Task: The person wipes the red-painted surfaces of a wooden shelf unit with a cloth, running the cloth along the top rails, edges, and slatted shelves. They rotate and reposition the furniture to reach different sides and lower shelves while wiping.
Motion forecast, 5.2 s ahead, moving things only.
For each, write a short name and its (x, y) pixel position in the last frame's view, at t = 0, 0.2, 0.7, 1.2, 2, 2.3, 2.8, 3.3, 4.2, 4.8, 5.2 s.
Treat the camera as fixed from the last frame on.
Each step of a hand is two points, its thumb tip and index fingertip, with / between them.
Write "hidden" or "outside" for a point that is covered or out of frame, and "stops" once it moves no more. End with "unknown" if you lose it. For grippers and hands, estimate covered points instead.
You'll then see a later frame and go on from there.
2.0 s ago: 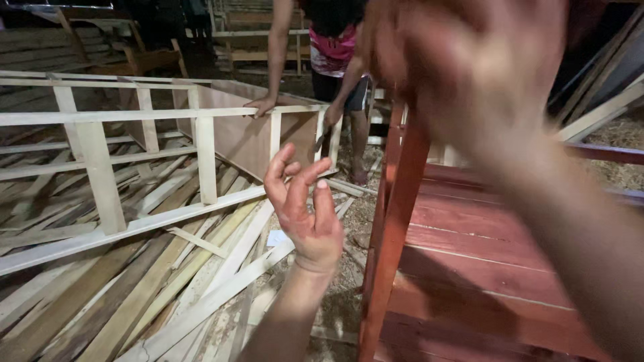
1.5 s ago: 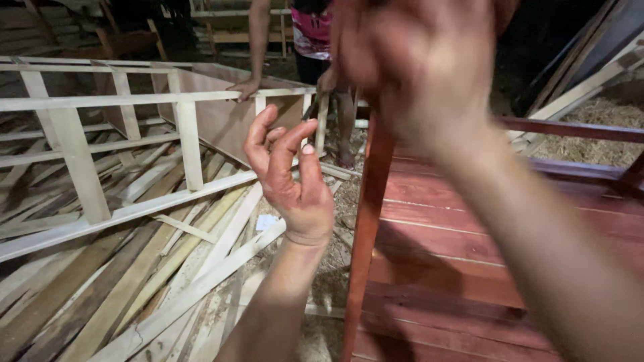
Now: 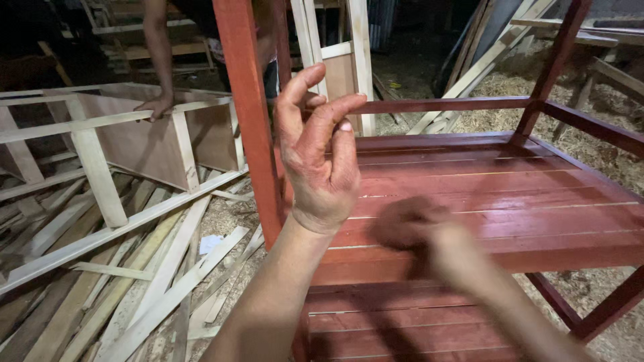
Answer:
red-stained cloth: (404, 223) (450, 218) (531, 208) (620, 209) (310, 210) (306, 215) (404, 192) (480, 174) (476, 172) (408, 170) (371, 170)
left hand: (342, 125)/(361, 106) (351, 134)/(366, 113) (379, 151)/(394, 130) (407, 174)/(405, 147) (390, 174)/(385, 138) (403, 171)/(402, 132) (374, 176)/(369, 138) (369, 182)/(358, 150) (344, 170)/(337, 143) (334, 167)/(330, 136) (348, 170)/(345, 140)
right hand: (411, 232)/(394, 223) (322, 259)/(313, 247) (540, 219)/(539, 205) (611, 202)/(624, 211) (309, 229)/(305, 202) (299, 245)/(295, 215) (318, 226)/(318, 209) (483, 183)/(489, 169) (475, 183)/(468, 173) (281, 193)/(270, 168) (376, 182)/(376, 168)

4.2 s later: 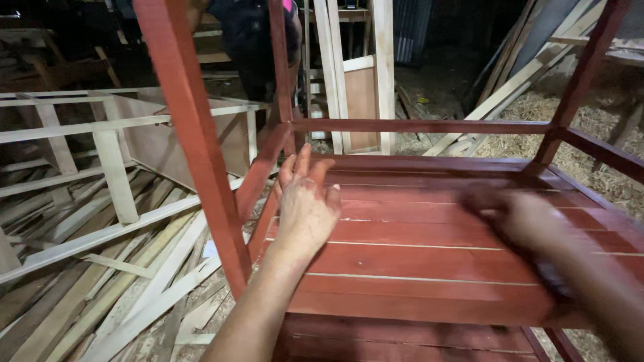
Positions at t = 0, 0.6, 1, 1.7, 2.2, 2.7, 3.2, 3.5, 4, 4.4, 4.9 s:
red-stained cloth: (486, 201) (411, 194) (372, 190) (582, 200) (424, 184) (406, 180) (390, 177) (523, 187) (536, 187) (376, 172) (310, 172)
left hand: (335, 190)/(330, 161) (324, 186)/(322, 154) (338, 190)/(337, 160) (337, 192)/(338, 163) (326, 193)/(325, 165) (317, 202)/(319, 173) (329, 202)/(330, 175) (337, 206)/(340, 178) (332, 207)/(336, 180) (322, 216)/(325, 192) (338, 219)/(334, 188)
right hand: (483, 214)/(478, 201) (273, 207)/(265, 181) (375, 203)/(377, 188) (583, 204)/(573, 199) (414, 191)/(414, 175) (275, 204)/(272, 188) (385, 180)/(382, 170) (511, 182)/(512, 178) (532, 187)/(530, 181) (373, 172)/(370, 170) (297, 191)/(295, 175)

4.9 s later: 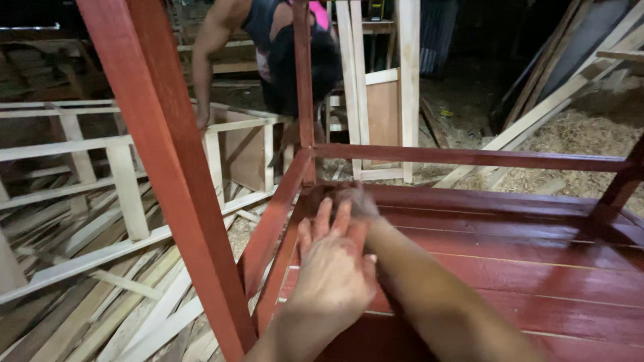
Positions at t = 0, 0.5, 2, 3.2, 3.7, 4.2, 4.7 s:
red-stained cloth: (332, 196) (475, 201) (320, 194) (601, 216) (457, 189) (335, 166) (326, 169)
left hand: (367, 261)/(363, 222) (406, 270)/(395, 217) (387, 268)/(373, 223) (408, 278)/(397, 238) (396, 283)/(395, 247) (382, 273)/(371, 226) (384, 267)/(380, 227)
right hand: (317, 216)/(315, 198) (464, 221)/(465, 198) (317, 205)/(313, 194) (571, 216)/(570, 208) (442, 187)/(435, 180) (338, 151)/(335, 155) (319, 162)/(318, 156)

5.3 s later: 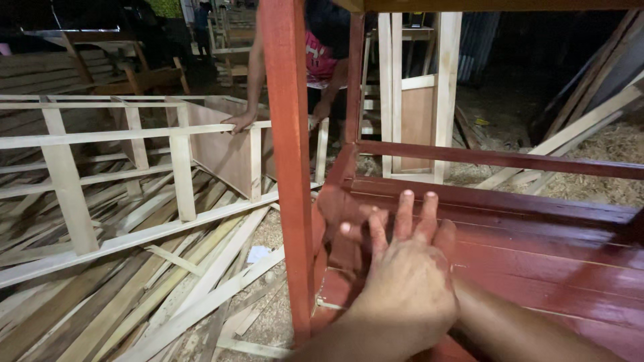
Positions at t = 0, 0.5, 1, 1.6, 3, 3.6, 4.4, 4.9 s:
red-stained cloth: (342, 226) (335, 222) (361, 174) (359, 165) (563, 161) (634, 171) (365, 150) (374, 153)
left hand: (380, 256)/(365, 221) (426, 236)/(411, 188) (423, 257)/(417, 214) (424, 258)/(417, 215) (437, 236)/(447, 206) (454, 257)/(451, 209) (424, 251)/(422, 210) (434, 253)/(431, 217)
right hand: (360, 250)/(355, 245) (352, 252)/(348, 249) (348, 219)/(346, 218) (353, 147)/(355, 149) (569, 183)/(570, 164) (622, 202)/(608, 184) (364, 161)/(358, 141) (384, 162)/(378, 145)

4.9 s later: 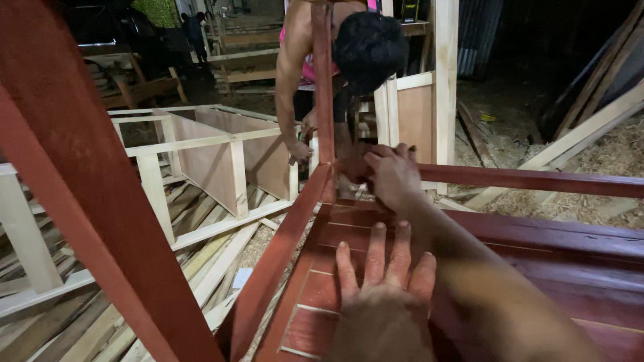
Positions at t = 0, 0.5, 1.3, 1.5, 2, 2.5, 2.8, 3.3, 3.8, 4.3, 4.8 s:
red-stained cloth: (362, 166) (506, 178) outside outside (420, 204) (357, 194) (351, 197) (351, 197) (348, 201) (347, 195) (373, 197)
left hand: (434, 301)/(428, 252) (466, 327)/(465, 268) (488, 343)/(494, 266) (488, 347)/(497, 262) (461, 337)/(459, 256) (441, 330)/(437, 260) (435, 324)/(431, 258) (428, 313)/(421, 250) (435, 310)/(429, 254) (432, 312)/(425, 257) (419, 311)/(413, 246)
right hand: (375, 176)/(367, 157) (501, 197)/(503, 167) outside (609, 202)/(598, 183) (400, 198)/(397, 193) (353, 276)/(357, 229) (382, 267)/(386, 220) (364, 258)/(364, 214) (373, 263)/(368, 221) (399, 275)/(405, 244) (380, 207)/(377, 200)

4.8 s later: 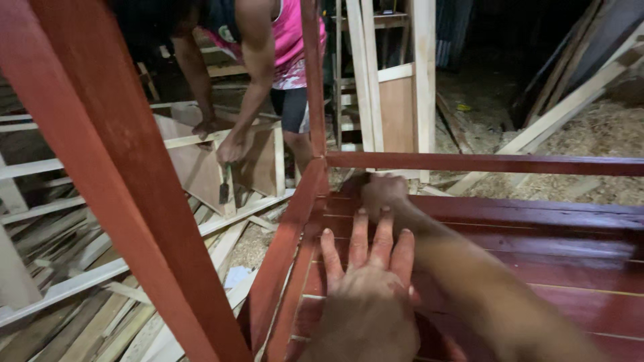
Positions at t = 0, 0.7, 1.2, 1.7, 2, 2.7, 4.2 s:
red-stained cloth: (360, 188) (562, 213) outside outside outside outside outside
left hand: (412, 290)/(403, 230) (495, 313)/(503, 242) (596, 349)/(602, 270) outside outside outside outside
right hand: (367, 197)/(364, 191) (578, 224)/(587, 222) outside outside outside outside outside

